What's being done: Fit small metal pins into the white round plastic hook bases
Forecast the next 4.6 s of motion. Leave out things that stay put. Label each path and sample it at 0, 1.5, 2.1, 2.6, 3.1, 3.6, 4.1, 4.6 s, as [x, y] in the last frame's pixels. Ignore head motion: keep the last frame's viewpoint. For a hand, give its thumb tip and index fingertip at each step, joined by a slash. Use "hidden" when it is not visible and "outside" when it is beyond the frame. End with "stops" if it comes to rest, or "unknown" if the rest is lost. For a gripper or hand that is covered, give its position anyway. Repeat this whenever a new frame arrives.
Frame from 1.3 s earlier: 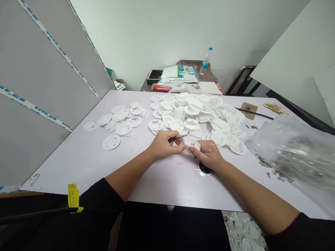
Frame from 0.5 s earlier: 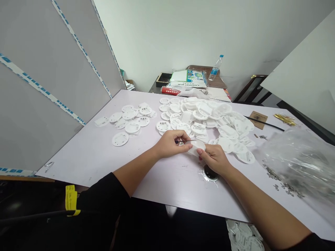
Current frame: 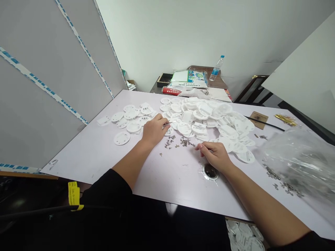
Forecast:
thin dark metal tool: [167, 124] hidden hidden hidden hidden hidden hidden [185, 128]
left hand: [168, 126]/[167, 126] [168, 121]/[166, 119] [177, 141]/[176, 142] [185, 146]/[184, 146] [189, 146]/[185, 146] [190, 146]/[190, 146] [185, 146]/[185, 147] [191, 132]/[185, 136]
right hand: [199, 145]/[197, 153] [201, 143]/[195, 136] [206, 139]/[203, 132] stops

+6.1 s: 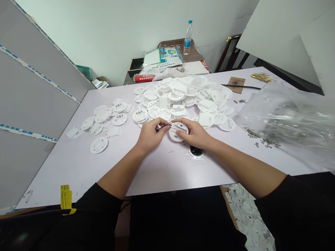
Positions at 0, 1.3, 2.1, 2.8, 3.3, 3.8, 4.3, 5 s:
white round plastic hook base: [178, 132] [177, 134] [178, 136] [180, 135] [181, 139] stops
thin dark metal tool: [164, 125] [167, 127] [166, 128] [168, 127] [170, 136] [172, 136] [174, 136] [176, 135]
left hand: [170, 127]/[168, 126] [174, 129]/[169, 128] [175, 130]/[169, 131] [176, 132]/[170, 131] [165, 136]/[169, 137] [167, 136]/[171, 137] [165, 136]/[171, 137] [163, 137]/[171, 138]
right hand: [178, 132]/[171, 123] [178, 134]/[168, 127] [176, 135]/[169, 123] [172, 149]/[173, 127] [178, 149]/[175, 135] [178, 149]/[176, 136] stops

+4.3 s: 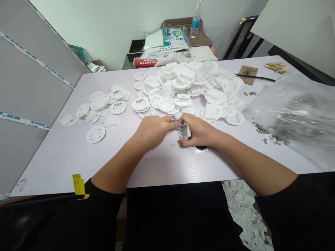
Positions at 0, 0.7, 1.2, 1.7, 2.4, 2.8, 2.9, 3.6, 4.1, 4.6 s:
white round plastic hook base: [184, 132] [186, 131] [187, 128] [181, 121] [183, 128] [182, 124] [181, 122] [183, 116] [182, 116] [176, 129]
thin dark metal tool: [176, 128] [179, 127] [176, 122] [168, 120] [166, 121] [161, 123] hidden hidden hidden [158, 110]
left hand: [167, 128]/[173, 129] [165, 129]/[173, 130] [163, 124]/[174, 121] [177, 126]/[177, 122] [179, 135]/[173, 130] [175, 129]/[171, 127] [173, 127]/[172, 125] [150, 118]/[153, 119] [154, 123]/[155, 124] [168, 115]/[163, 118]
right hand: [181, 142]/[180, 128] [180, 141]/[181, 127] [182, 139]/[183, 125] [188, 116]/[177, 119] [189, 115]/[185, 137] [187, 115]/[180, 130] [187, 113]/[177, 128] [180, 126]/[181, 111] [179, 127]/[180, 111] [177, 141]/[173, 127]

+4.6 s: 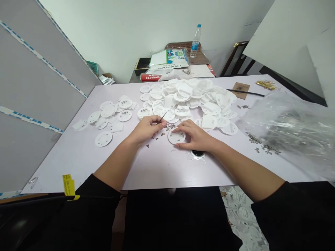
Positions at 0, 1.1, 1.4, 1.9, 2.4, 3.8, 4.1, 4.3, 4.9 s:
white round plastic hook base: [176, 137] [176, 138] [176, 138] [176, 138] [176, 138] [176, 138] [176, 138] [175, 136] [178, 128]
thin dark metal tool: [161, 119] [171, 126] [171, 125] [172, 125] [173, 125] [151, 109] [150, 110] [155, 113] [162, 123]
left hand: [169, 124]/[165, 126] [178, 130]/[175, 130] [179, 129]/[175, 130] [177, 130]/[174, 131] [178, 130]/[175, 131] [156, 113]/[153, 116] [155, 113]/[154, 116] [160, 116]/[159, 119] [169, 127]/[167, 127]
right hand: [177, 147]/[173, 134] [178, 132]/[179, 134] [179, 132]/[180, 133] [178, 134]/[179, 134] [180, 136]/[181, 135] [169, 131]/[170, 132] [168, 128]/[170, 129] [175, 142]/[175, 131] [177, 139]/[175, 120]

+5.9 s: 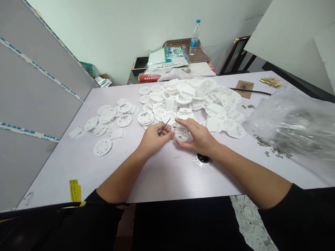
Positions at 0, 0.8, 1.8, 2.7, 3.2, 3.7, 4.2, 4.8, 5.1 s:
left hand: [175, 133]/[171, 135] [178, 131]/[172, 134] [174, 133]/[170, 135] [177, 131]/[171, 133] [177, 133]/[170, 133] [176, 135]/[169, 134] [178, 137]/[171, 136] [180, 138]/[173, 137] [169, 131]/[173, 126]
right hand: [179, 139]/[175, 121] [177, 139]/[176, 121] [177, 139]/[175, 123] [176, 141]/[177, 121] [177, 142]/[179, 120] [178, 146]/[181, 121] [178, 149]/[183, 122] [176, 153]/[180, 122] [183, 148]/[180, 130]

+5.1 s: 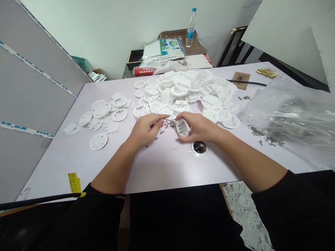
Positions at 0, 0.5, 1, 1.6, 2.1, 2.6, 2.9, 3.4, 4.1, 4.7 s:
white round plastic hook base: [182, 128] [181, 133] [181, 133] [181, 132] [182, 132] [182, 133] [182, 132] [183, 133] [183, 122] [176, 124]
thin dark metal tool: [156, 123] [174, 136] [174, 136] [175, 137] [175, 136] [175, 136] [176, 135] [178, 136] [164, 127] [162, 121]
left hand: [165, 122]/[169, 118] [171, 137]/[175, 138] [170, 137]/[174, 137] [170, 137]/[174, 138] [170, 136]/[174, 137] [170, 136]/[174, 138] [171, 135]/[174, 138] [167, 136]/[173, 139] [174, 132]/[174, 124] [172, 129]/[166, 125]
right hand: [179, 140]/[176, 122] [180, 141]/[178, 130] [180, 141]/[178, 130] [180, 141]/[178, 130] [180, 141]/[178, 130] [180, 141]/[179, 131] [179, 141]/[179, 131] [179, 141]/[180, 132] [176, 129]/[177, 121] [179, 116]/[178, 134]

